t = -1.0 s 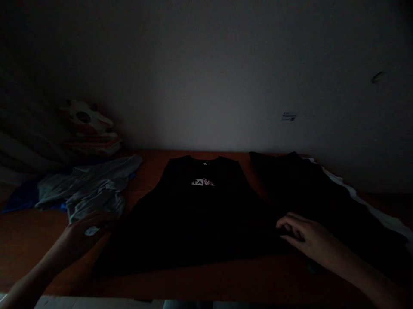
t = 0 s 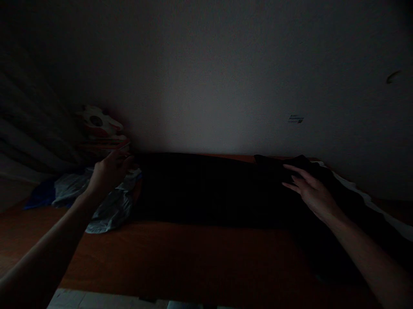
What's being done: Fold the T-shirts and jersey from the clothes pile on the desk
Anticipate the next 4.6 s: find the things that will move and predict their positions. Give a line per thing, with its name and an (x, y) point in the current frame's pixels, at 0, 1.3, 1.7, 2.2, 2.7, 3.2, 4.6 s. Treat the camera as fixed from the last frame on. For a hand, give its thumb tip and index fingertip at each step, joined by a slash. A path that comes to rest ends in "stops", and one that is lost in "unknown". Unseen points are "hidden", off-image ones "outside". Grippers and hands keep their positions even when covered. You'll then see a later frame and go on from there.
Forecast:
black T-shirt with chest logo: (210, 191) (211, 224) (210, 224) (208, 211) (213, 215) (204, 218) (204, 218)
right hand: (289, 173)/(282, 166) (262, 184)/(266, 183) (255, 188)/(260, 191) (256, 169)/(262, 169) (281, 230)/(290, 235) (247, 215)/(246, 210) (242, 184)/(250, 179)

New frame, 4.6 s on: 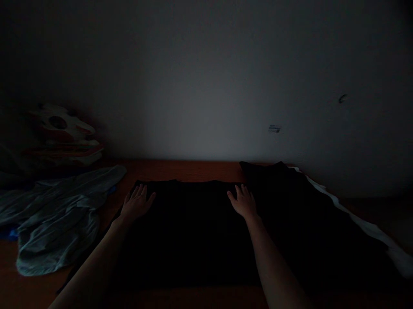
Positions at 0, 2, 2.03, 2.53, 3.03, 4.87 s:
black T-shirt with chest logo: (187, 232) (344, 212) (351, 217) (339, 240) stops
right hand: (229, 193)/(237, 187) (402, 233)/(403, 237) (400, 239)/(407, 245) (331, 268)/(320, 261) (238, 257)/(236, 234) unknown

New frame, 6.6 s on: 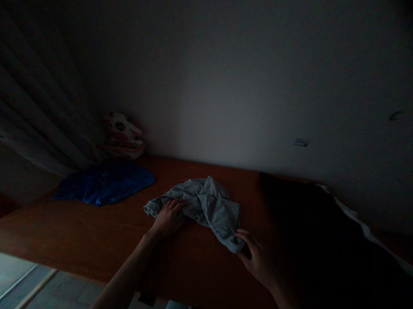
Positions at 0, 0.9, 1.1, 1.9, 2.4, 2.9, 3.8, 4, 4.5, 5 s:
grey T-shirt: (203, 204) (220, 214) (217, 213) (208, 230) (205, 229) (207, 228) (207, 236) (203, 233) (201, 229) (212, 229)
left hand: (185, 217)/(189, 204) (189, 225)/(190, 210) (186, 221)/(193, 212) (183, 184)/(184, 180) (180, 235)/(188, 229) (176, 170)/(179, 171) (176, 197)/(174, 187) (187, 245)/(193, 229) (210, 215)/(212, 199) (221, 231)/(225, 215)
right hand: (237, 248)/(234, 237) (281, 230)/(271, 226) (251, 245)/(257, 228) (271, 210)/(271, 205) (240, 238)/(237, 231) (261, 195)/(256, 197) (262, 214)/(265, 207) (245, 224)/(245, 207) (210, 266)/(215, 236) (244, 231)/(243, 217)

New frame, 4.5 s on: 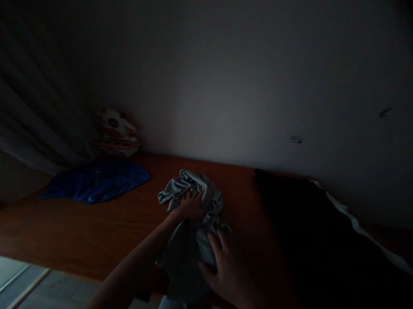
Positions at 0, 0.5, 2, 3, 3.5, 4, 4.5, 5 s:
grey T-shirt: (195, 225) (206, 224) (206, 230) (211, 231) (209, 203) (209, 203) (209, 197) (209, 200)
left hand: (204, 211)/(207, 196) (215, 227)/(219, 210) (169, 189)/(169, 189) (154, 188)/(158, 193) (192, 191)/(192, 186) (169, 211)/(174, 201) (162, 220)/(172, 202) (154, 204)/(157, 197)
right hand: (203, 261)/(208, 232) (237, 226)/(237, 213) (244, 205)/(244, 204) (264, 216)/(267, 217) (241, 200)/(242, 195) (248, 220)/(247, 213) (255, 227)/(253, 222) (261, 230)/(262, 227)

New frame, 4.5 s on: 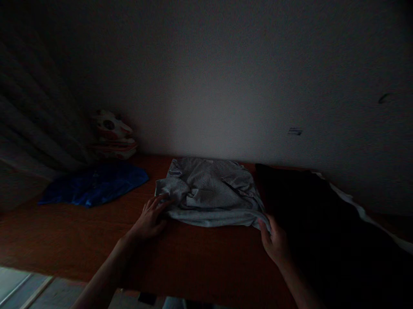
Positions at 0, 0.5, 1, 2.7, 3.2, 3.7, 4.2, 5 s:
grey T-shirt: (210, 193) (210, 196) (205, 223) (203, 235) (200, 239) (194, 239) (192, 235) (186, 231)
left hand: (163, 220)/(173, 201) (154, 203)/(156, 196) (149, 246)/(151, 244) (119, 232)/(119, 240) (124, 236)/(121, 238) (203, 212)/(203, 202) (183, 206)/(181, 193) (167, 204)/(165, 192)
right hand: (259, 221)/(257, 216) (265, 223)/(266, 220) (273, 260)/(264, 243) (310, 274)/(304, 263) (290, 280)/(287, 272) (238, 213)/(235, 204) (268, 198)/(278, 197) (253, 203)/(250, 198)

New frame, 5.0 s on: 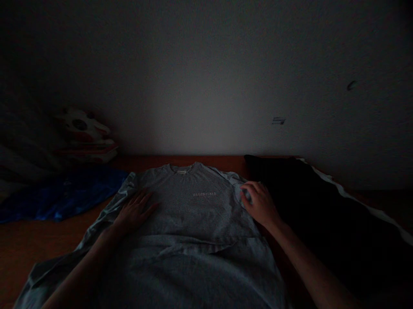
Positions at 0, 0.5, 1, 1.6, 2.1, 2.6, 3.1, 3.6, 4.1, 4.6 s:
grey T-shirt: (177, 233) (177, 233) (177, 233) (178, 230) (178, 225) stops
left hand: (154, 206)/(151, 194) (154, 206)/(151, 193) (155, 206)/(152, 194) (163, 202)/(162, 192) (230, 184)/(231, 186) (229, 196)/(230, 192) (232, 201)/(233, 198) (242, 205)/(237, 192) (222, 182)/(223, 184) (224, 186)/(223, 186)
right hand: (244, 193)/(241, 189) (207, 193)/(204, 185) (217, 185)/(220, 179) (254, 187)/(257, 189) (261, 186)/(252, 195) (250, 195)/(248, 193) (261, 184)/(260, 183) (248, 193)/(244, 191) (232, 204)/(229, 203) (248, 196)/(248, 194)

